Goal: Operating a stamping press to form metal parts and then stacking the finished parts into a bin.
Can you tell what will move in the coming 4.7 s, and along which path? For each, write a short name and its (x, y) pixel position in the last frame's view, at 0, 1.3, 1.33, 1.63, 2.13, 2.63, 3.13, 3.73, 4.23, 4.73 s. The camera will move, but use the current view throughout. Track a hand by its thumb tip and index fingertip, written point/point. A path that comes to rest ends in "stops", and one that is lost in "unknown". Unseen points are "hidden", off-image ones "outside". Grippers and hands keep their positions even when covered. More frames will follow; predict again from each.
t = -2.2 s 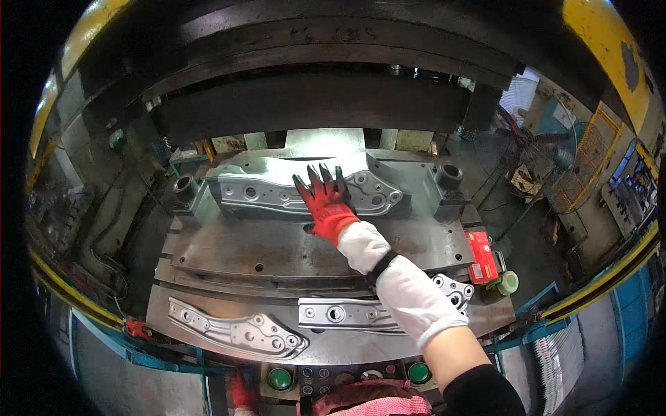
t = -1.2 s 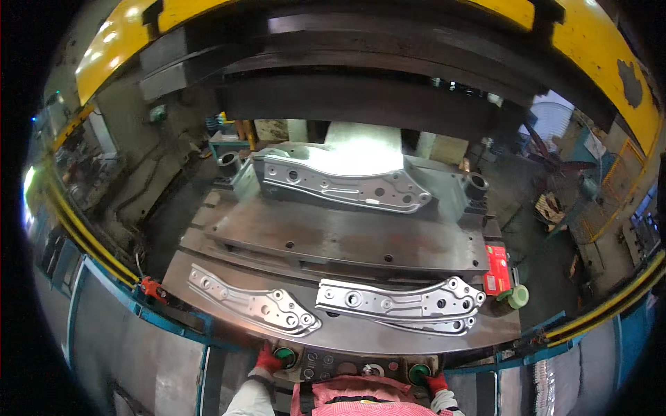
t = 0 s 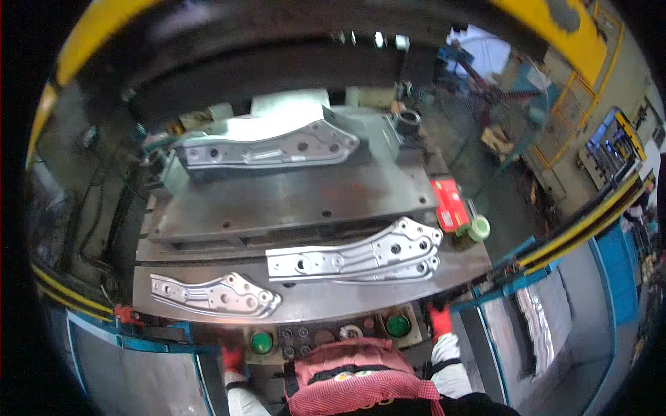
stamped silver metal bracket: (271, 151) (200, 288) (200, 290) (215, 288) (210, 291) stops
stamped silver metal bracket: (354, 256) (352, 257) (352, 257) (358, 256) (276, 153) stops
left hand: (240, 341)/(220, 331) (183, 278)/(194, 265) (185, 286)/(195, 272) (205, 283)/(210, 264) (204, 310)/(189, 288) (228, 344)/(211, 332) (250, 355)/(229, 342) (270, 343)/(243, 330) (273, 344)/(242, 330) (267, 344)/(242, 329)
right hand: (430, 308)/(448, 300) (375, 280)/(359, 237) (375, 279)/(359, 237) (376, 278)/(362, 235) (283, 176)/(278, 133) (277, 166)/(258, 131) (286, 162)/(270, 122) (433, 315)/(449, 307) (401, 330)/(420, 316) (396, 327)/(417, 317)

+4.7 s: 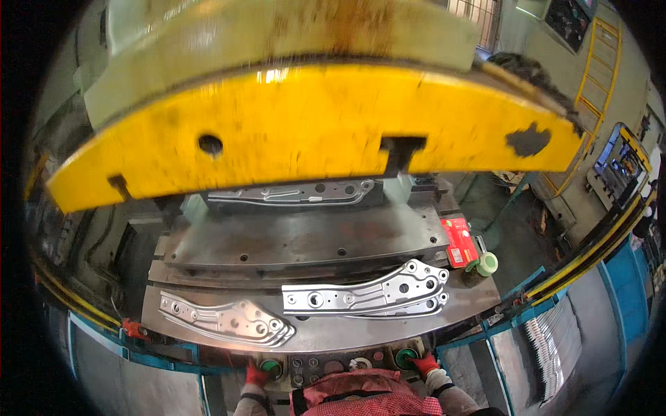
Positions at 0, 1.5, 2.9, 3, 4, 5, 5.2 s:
stamped silver metal bracket: (289, 193) (281, 192) (215, 318) stops
stamped silver metal bracket: (364, 296) (364, 296) (286, 191) (286, 189) stops
left hand: (275, 373)/(250, 357) (285, 186)/(291, 173) (211, 348)/(193, 331) (212, 351)/(194, 334) (278, 370)/(253, 353) stops
right hand: (404, 359)/(425, 349) (374, 317)/(361, 279) (298, 210)/(282, 173) (298, 208)/(281, 172) (428, 356)/(442, 348) (406, 362)/(427, 348) (404, 360)/(428, 349)

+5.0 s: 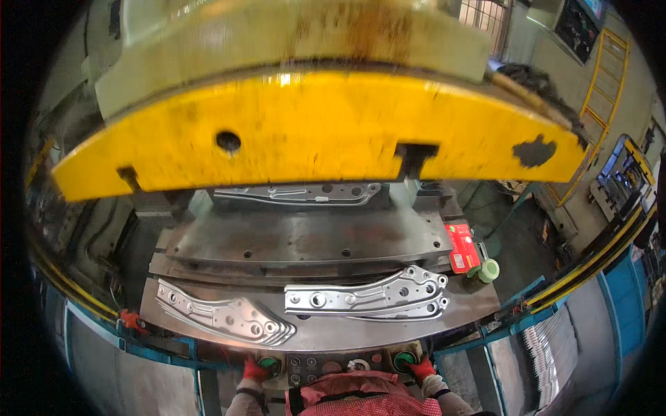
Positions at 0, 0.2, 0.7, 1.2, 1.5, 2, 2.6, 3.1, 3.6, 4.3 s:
stamped silver metal bracket: (296, 193) (296, 193) (296, 193) (294, 190) (286, 192) (203, 304) (210, 311) stops
stamped silver metal bracket: (366, 297) (366, 297) (366, 297) (366, 297) (364, 298) (362, 296) (343, 270) (293, 189) stops
left hand: (276, 370)/(247, 352) (274, 371)/(244, 352) (225, 355)/(207, 346) (292, 200)/(290, 173) (284, 187)/(296, 177) (189, 294)/(200, 285) (194, 325)/(178, 305) (214, 370)/(197, 357) (261, 375)/(249, 364) (278, 371)/(251, 352)
right hand: (403, 366)/(424, 352) (401, 364)/(425, 353) (441, 335)/(468, 325) (381, 317)/(371, 280) (381, 318)/(370, 282) (389, 316)/(376, 276) (364, 288)/(353, 247) (298, 210)/(285, 168) (373, 266)/(393, 229) (408, 364)/(427, 351)

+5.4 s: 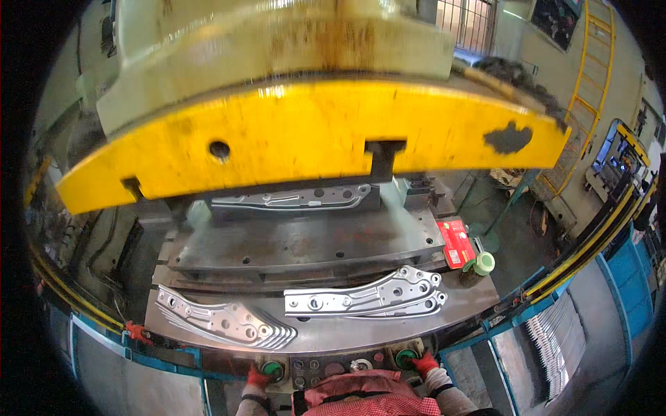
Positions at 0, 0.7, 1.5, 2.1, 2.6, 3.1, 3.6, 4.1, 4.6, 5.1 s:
stamped silver metal bracket: (289, 198) (289, 198) (213, 280) (222, 314) (211, 316) stops
stamped silver metal bracket: (363, 298) (366, 298) (362, 299) (373, 299) (295, 200) (288, 201) (293, 198) stops
left hand: (276, 374)/(256, 358) (274, 238)/(265, 205) (192, 275)/(202, 262) (209, 315)/(208, 295) (207, 344)/(192, 329) (254, 377)/(238, 366) (280, 375)/(257, 364) (284, 377)/(258, 363) (281, 373)/(256, 361) (276, 373)/(256, 361)
right hand: (404, 360)/(424, 350) (384, 316)/(372, 280) (384, 317)/(372, 279) (388, 319)/(375, 284) (305, 221)/(294, 181) (296, 227)/(287, 183) (448, 341)/(464, 335) (414, 362)/(430, 350) stops

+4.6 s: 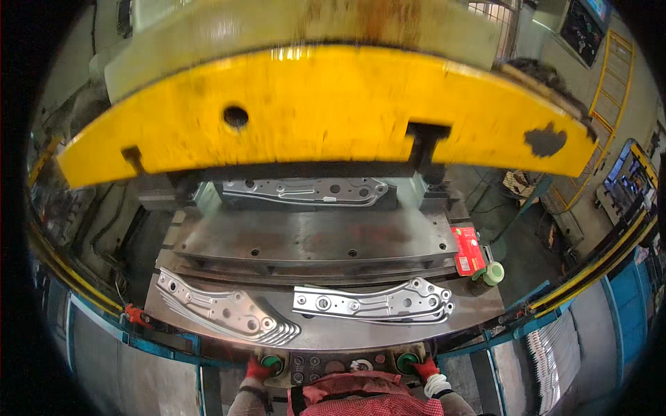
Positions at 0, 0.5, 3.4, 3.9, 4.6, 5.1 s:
stamped silver metal bracket: (371, 303) (371, 303) (378, 298) (378, 297) (366, 271) (302, 192)
right hand: (406, 365)/(427, 353) (407, 363)/(424, 352) (371, 310)/(370, 303) (372, 310)/(373, 309) (378, 295)/(376, 254) (303, 208)/(293, 167)

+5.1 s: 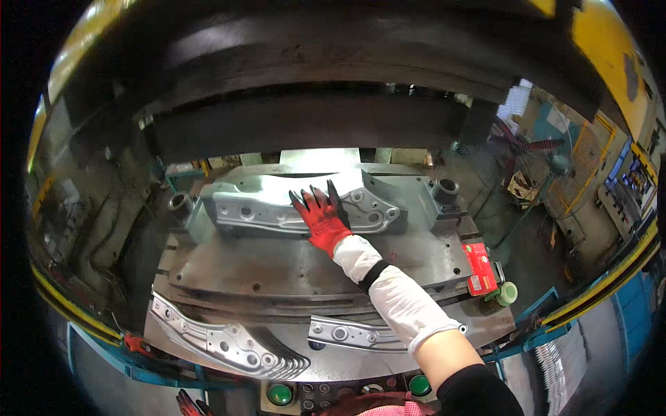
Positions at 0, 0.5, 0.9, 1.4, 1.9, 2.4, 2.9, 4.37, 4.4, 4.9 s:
stamped silver metal bracket: (306, 215) (306, 212) (306, 212) (306, 212) (306, 212) (306, 212) (306, 212) (209, 329) (209, 333) (210, 335)
left hand: (200, 399)/(183, 389) (281, 391)/(259, 380) (284, 389)/(268, 373) (287, 390)/(258, 374) (283, 388)/(255, 372) (282, 390)/(254, 371) (213, 376)/(192, 370) (189, 319)/(200, 306) (191, 321)/(202, 307) (207, 356)/(193, 330)
right hand: (307, 232)/(295, 189) (384, 303)/(404, 266) (440, 378)/(452, 371) (422, 382)/(435, 369) (415, 381)/(437, 370) (415, 381)/(432, 371) (450, 356)/(479, 333) (391, 354)/(391, 310) (391, 354)/(391, 310) (396, 343)/(387, 306)

